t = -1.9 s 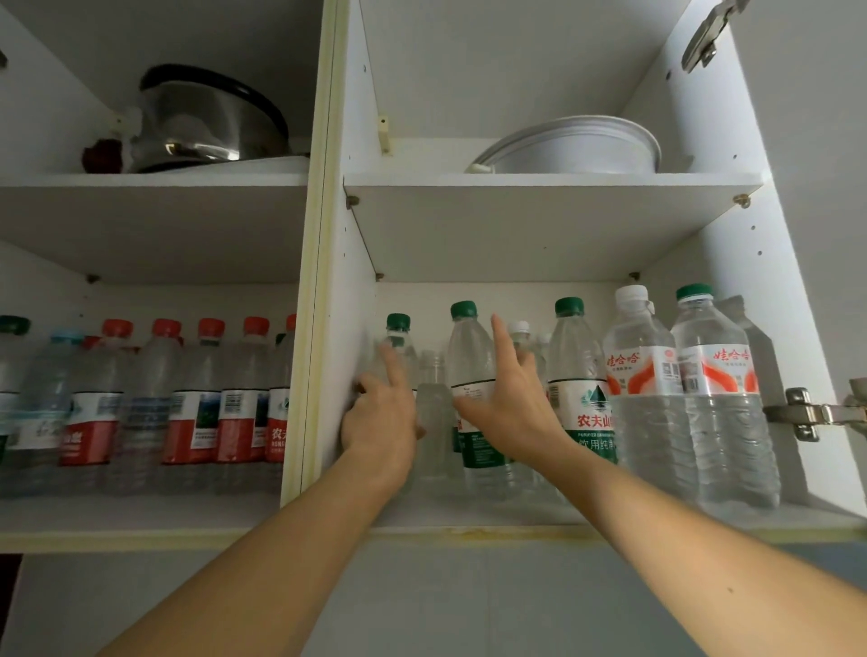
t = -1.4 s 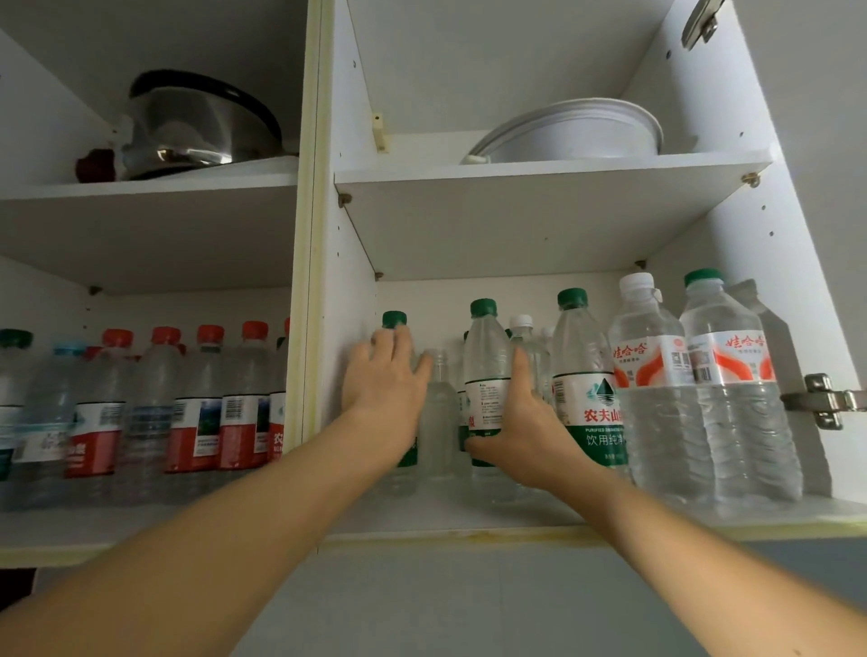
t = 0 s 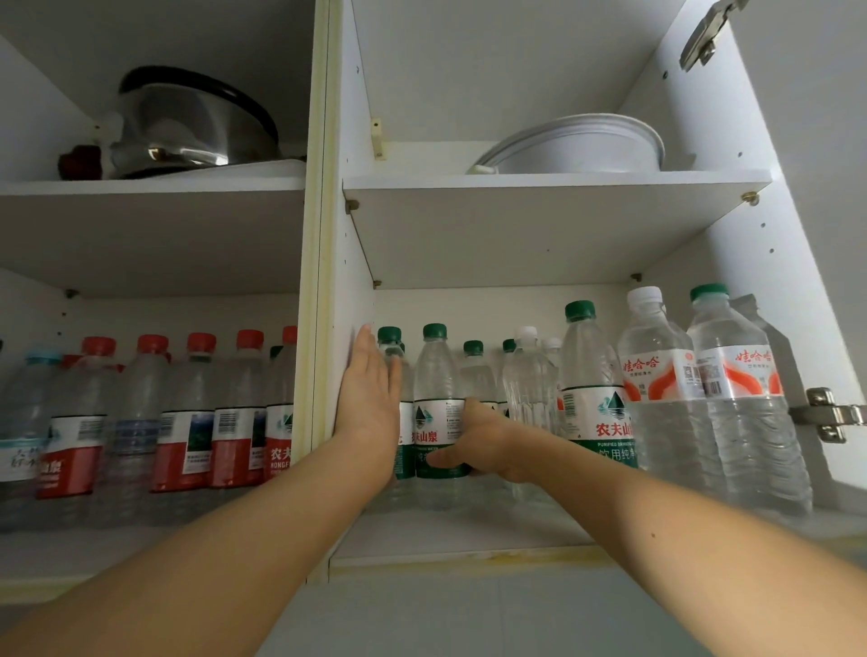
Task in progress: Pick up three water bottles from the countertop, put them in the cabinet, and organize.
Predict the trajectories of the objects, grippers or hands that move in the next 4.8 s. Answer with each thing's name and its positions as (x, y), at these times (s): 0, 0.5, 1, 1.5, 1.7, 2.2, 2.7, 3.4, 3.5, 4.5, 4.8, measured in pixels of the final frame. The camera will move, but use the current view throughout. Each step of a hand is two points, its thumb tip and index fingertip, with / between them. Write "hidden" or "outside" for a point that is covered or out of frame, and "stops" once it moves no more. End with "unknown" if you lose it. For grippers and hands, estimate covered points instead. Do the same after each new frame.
green-label water bottle with green cap: (595, 406) (595, 406) (595, 406) (595, 406) (595, 406) (584, 400) (548, 408) (533, 415) stops
unlabeled clear bottle with white cap: (531, 404) (531, 404) (531, 404) (531, 404) (537, 418) (519, 424) (490, 417) stops
left hand: (376, 448)/(396, 349) (385, 446)/(400, 347) (472, 400)/(461, 338) (530, 366)/(494, 332) (539, 385)/(518, 335) (550, 395)/(529, 353) (527, 388)/(468, 348) (512, 403)/(492, 333) (511, 413)/(496, 342) (518, 417)/(502, 355) (677, 388)/(597, 312)
right hand: (429, 464)/(448, 423) (428, 467)/(440, 432) (588, 389)/(581, 348) (544, 388)/(547, 317) (539, 385)/(546, 327) (529, 398)/(521, 319) (513, 404)/(512, 327) (520, 463)/(553, 377) (519, 463)/(539, 393) (584, 393)/(569, 365) (742, 384)/(748, 321)

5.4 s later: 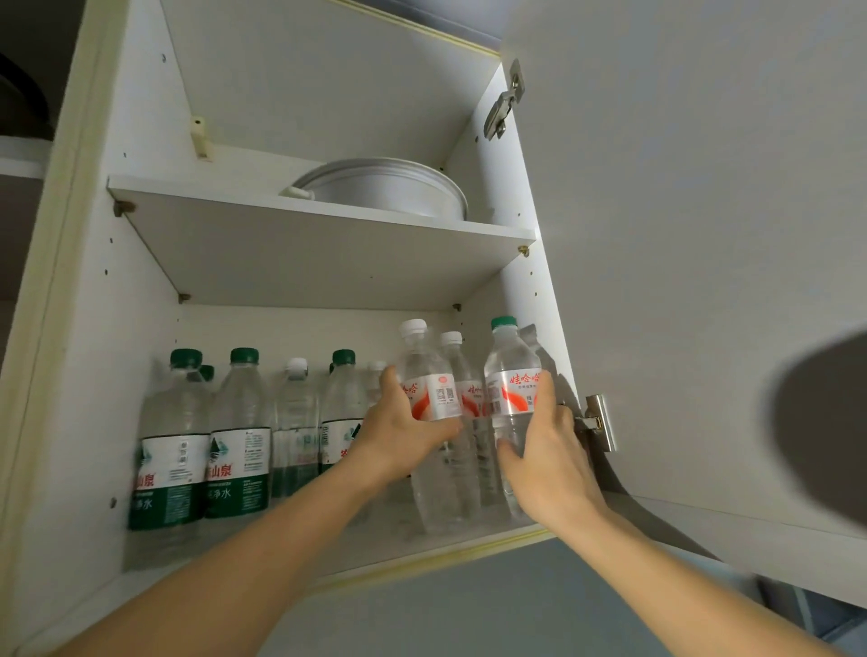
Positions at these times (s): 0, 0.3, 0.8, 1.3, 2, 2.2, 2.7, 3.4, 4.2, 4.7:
red-and-white label bottle with white cap: (432, 425) (387, 432) (260, 448) (233, 448) (316, 411) (319, 402) (271, 431) (353, 366) (451, 408) (436, 426)
red-and-white label bottle with green cap: (518, 417) (500, 421) (341, 440) (306, 445) (317, 452) (320, 454) (331, 462) (331, 462) (331, 462) (317, 444)
red-and-white label bottle with white cap: (466, 417) (466, 417) (466, 417) (466, 417) (462, 423) (448, 423) (397, 435) (392, 433) stops
left hand: (463, 421)/(408, 363) (416, 426)/(378, 373) (302, 438)/(256, 361) (277, 439)/(212, 359) (345, 397)/(312, 349) (345, 370)/(311, 325) (297, 412)/(268, 364) (390, 365)/(342, 307) (355, 393)/(282, 328) (366, 460)/(323, 396)
right hand: (497, 435)/(538, 364) (480, 438)/(514, 364) (350, 456)/(387, 379) (318, 465)/(319, 427) (435, 438)/(471, 407) (426, 452)/(426, 431) (388, 453)/(390, 435) (405, 390)/(397, 341) (428, 452)/(457, 398) (413, 466)/(446, 413)

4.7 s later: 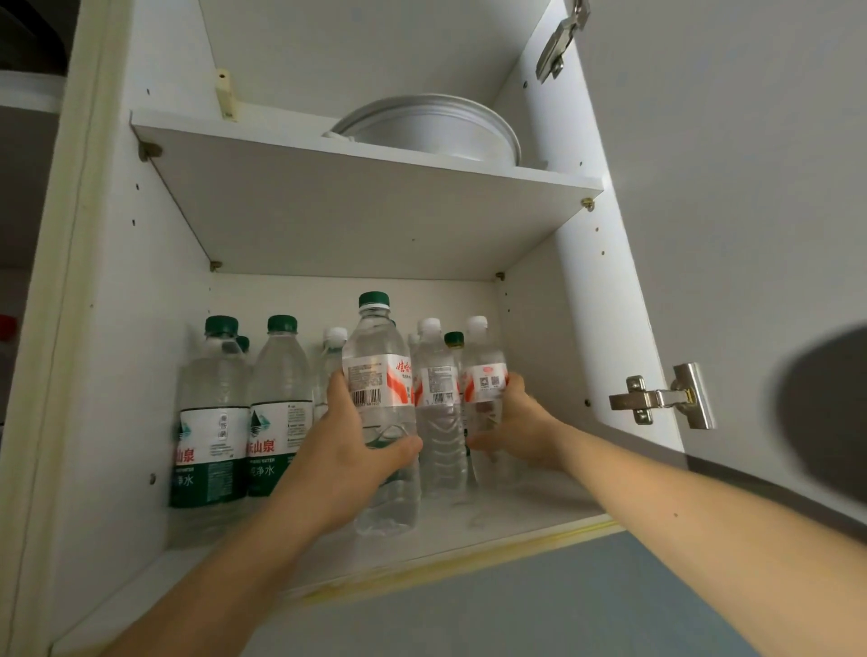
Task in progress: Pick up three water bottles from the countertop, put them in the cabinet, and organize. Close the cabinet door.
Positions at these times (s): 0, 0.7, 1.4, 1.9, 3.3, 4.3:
red-and-white label bottle with green cap: (381, 413) (378, 414) (489, 402) (540, 398) (526, 395) (526, 395)
gray cabinet door: (752, 237) (752, 237) (752, 237) (752, 237) (752, 237) outside
left hand: (423, 435)/(371, 365) (421, 435)/(374, 402) (497, 424)/(489, 405) (374, 417)/(351, 338) (373, 356)/(359, 327) unknown
right hand: (465, 444)/(496, 387) (473, 401)/(483, 355) (460, 402)/(495, 355) (518, 399)/(551, 363) (610, 389)/(599, 331) unknown

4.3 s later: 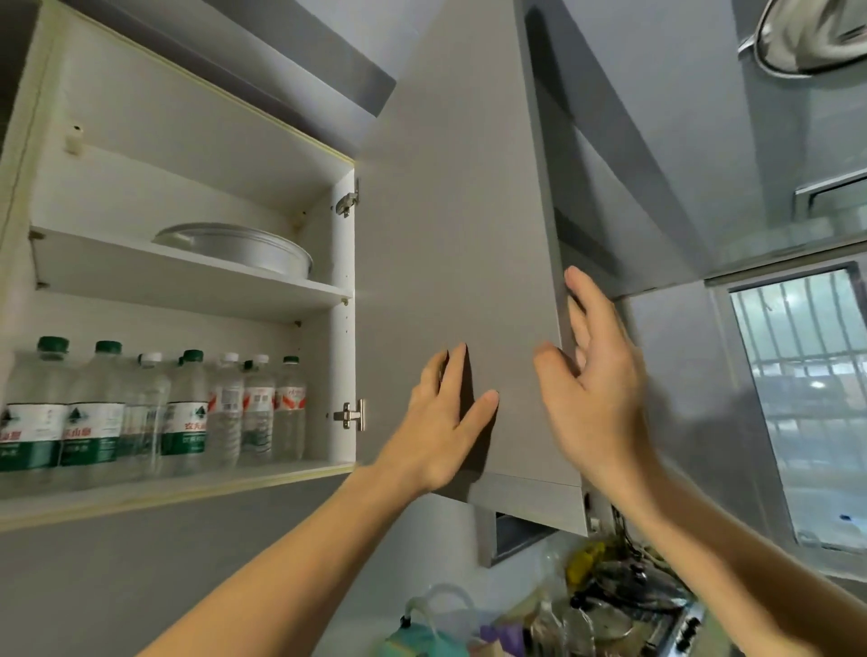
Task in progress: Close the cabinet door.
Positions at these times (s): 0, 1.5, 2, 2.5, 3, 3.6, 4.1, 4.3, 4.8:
gray cabinet door: (454, 271) (155, 326) (166, 351) outside stops
left hand: (493, 390)/(459, 340) (23, 400)/outside (31, 411)/outside outside unknown
right hand: (544, 344)/(569, 267) (76, 453)/(115, 389) (76, 445)/(111, 393) (62, 446)/(97, 396) unknown

